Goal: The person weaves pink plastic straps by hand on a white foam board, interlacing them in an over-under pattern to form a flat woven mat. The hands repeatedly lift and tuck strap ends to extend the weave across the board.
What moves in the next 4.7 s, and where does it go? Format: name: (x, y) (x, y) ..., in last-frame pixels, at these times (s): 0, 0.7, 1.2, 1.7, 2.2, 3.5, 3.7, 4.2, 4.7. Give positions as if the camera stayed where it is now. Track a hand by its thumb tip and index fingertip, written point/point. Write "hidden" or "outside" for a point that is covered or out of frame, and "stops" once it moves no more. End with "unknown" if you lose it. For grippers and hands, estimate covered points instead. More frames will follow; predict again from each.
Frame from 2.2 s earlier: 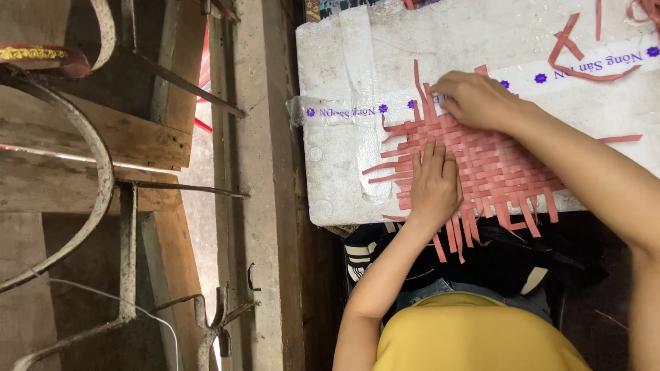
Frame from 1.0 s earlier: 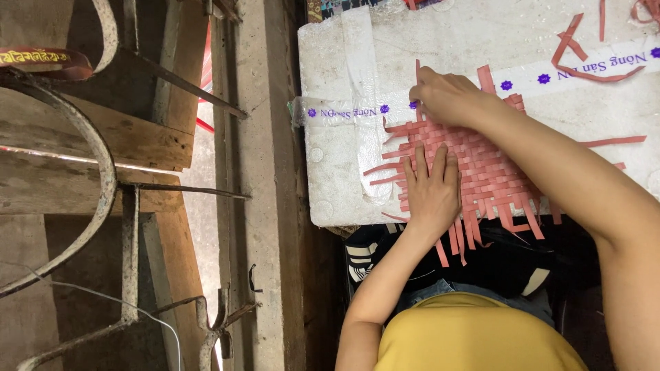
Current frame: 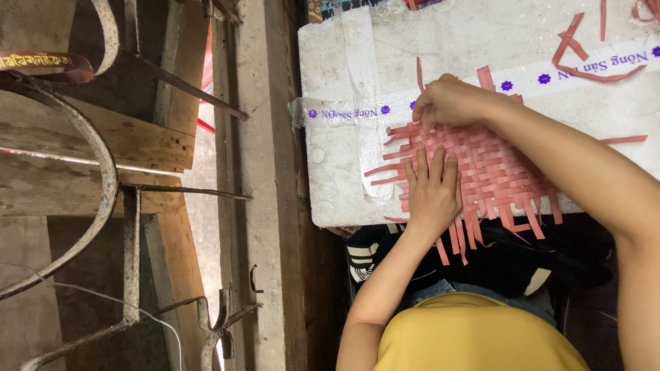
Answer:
right hand: (429, 132)/(420, 124) (421, 124)/(423, 126) (422, 131)/(425, 129) (425, 131)/(433, 132) (429, 130)/(426, 128) (424, 130)/(429, 130) (426, 129)/(432, 128) (424, 134)/(418, 132) (423, 137)/(418, 134)

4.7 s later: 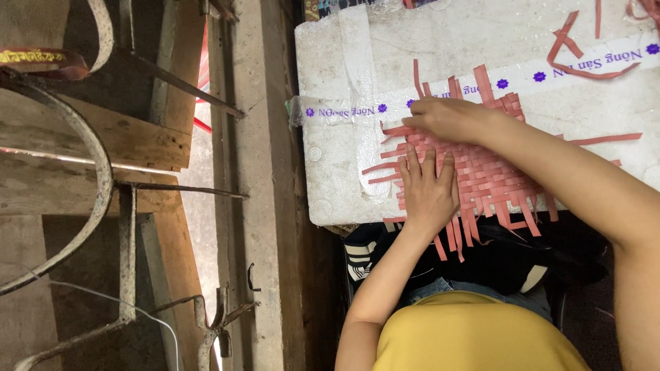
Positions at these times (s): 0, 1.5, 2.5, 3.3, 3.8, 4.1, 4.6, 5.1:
pink woven strap mat: (471, 162) (470, 157) (472, 154) (476, 151) (478, 149) (502, 129) (503, 123) (504, 117)
left hand: (452, 169)/(450, 156) (421, 210)/(416, 184) (422, 212)/(419, 184) (379, 195)/(376, 170) (357, 186)/(353, 164) (382, 142)/(365, 118) (492, 80)/(456, 19) (438, 81)/(411, 51)
right hand: (420, 134)/(415, 131) (413, 163)/(408, 116) (445, 149)/(428, 115) (434, 208)/(434, 193) (437, 202)/(438, 192) (480, 175)/(485, 174) unknown

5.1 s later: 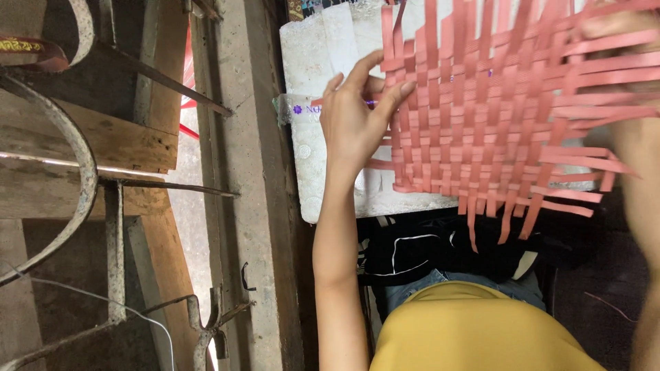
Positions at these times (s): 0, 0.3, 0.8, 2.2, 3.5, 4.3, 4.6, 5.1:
pink woven strap mat: (476, 115) (445, 134) (434, 136) (432, 133) (433, 134) (428, 132) stops
left hand: (411, 84)/(384, 55) (399, 101)/(378, 86) (394, 106)/(373, 88) (393, 101)/(385, 91) (400, 105)/(386, 102) (338, 121)/(343, 110) (356, 128)/(359, 116) (343, 120)/(345, 111)

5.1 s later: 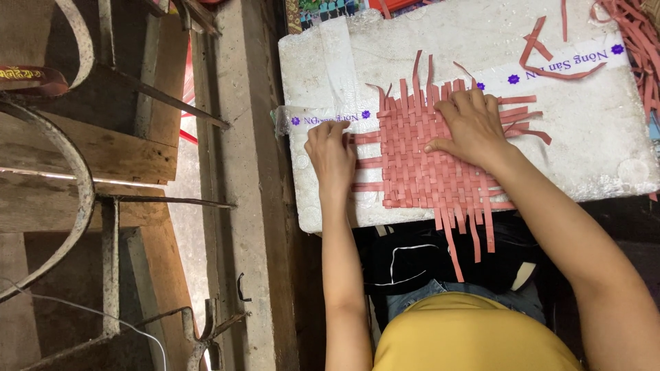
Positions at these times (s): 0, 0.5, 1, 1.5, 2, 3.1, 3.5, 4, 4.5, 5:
left hand: (346, 137)/(348, 128) (344, 145)/(342, 138) (360, 138)/(353, 130) (364, 139)/(356, 130) (371, 139)/(362, 135) (370, 136)/(359, 133) (365, 135)/(363, 132) (401, 135)/(404, 129) (390, 138)/(394, 129) (401, 128)/(403, 131)
right hand: (427, 148)/(439, 109) (427, 146)/(439, 108) (427, 148)/(439, 108) (429, 147)/(439, 108) (428, 147)/(439, 109) (422, 148)/(401, 140) (424, 143)/(398, 144) (425, 146)/(413, 147) (425, 147)/(402, 142) (427, 157)/(405, 144)

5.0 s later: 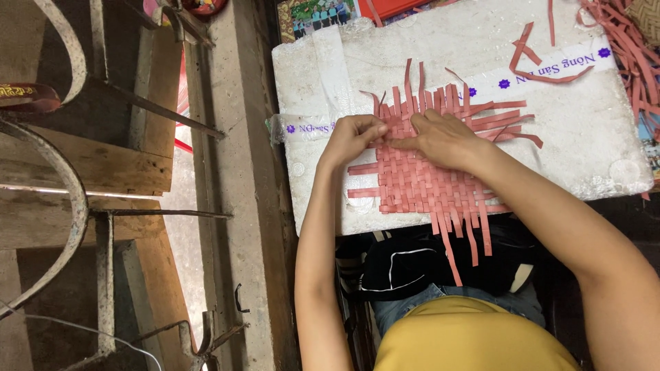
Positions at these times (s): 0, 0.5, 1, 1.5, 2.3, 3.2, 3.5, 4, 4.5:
left hand: (392, 131)/(394, 134) (381, 126)/(365, 141) (376, 140)/(363, 144) (377, 139)/(369, 140) (375, 138)/(368, 132) (373, 146)/(365, 132) (371, 142)/(363, 130) (378, 145)/(369, 134) (376, 137)/(376, 141)
right hand: (419, 159)/(397, 146) (421, 160)/(400, 148) (424, 159)/(407, 144) stops

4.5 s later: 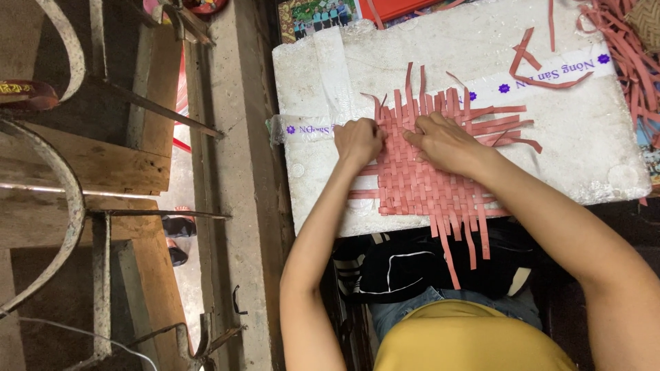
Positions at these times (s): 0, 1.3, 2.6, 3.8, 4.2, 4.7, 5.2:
right hand: (422, 163)/(410, 140) (415, 151)/(408, 137) (409, 137)/(409, 138) (422, 132)/(419, 128) (425, 131)/(418, 130) (432, 129)/(422, 129) (422, 140)/(417, 135)

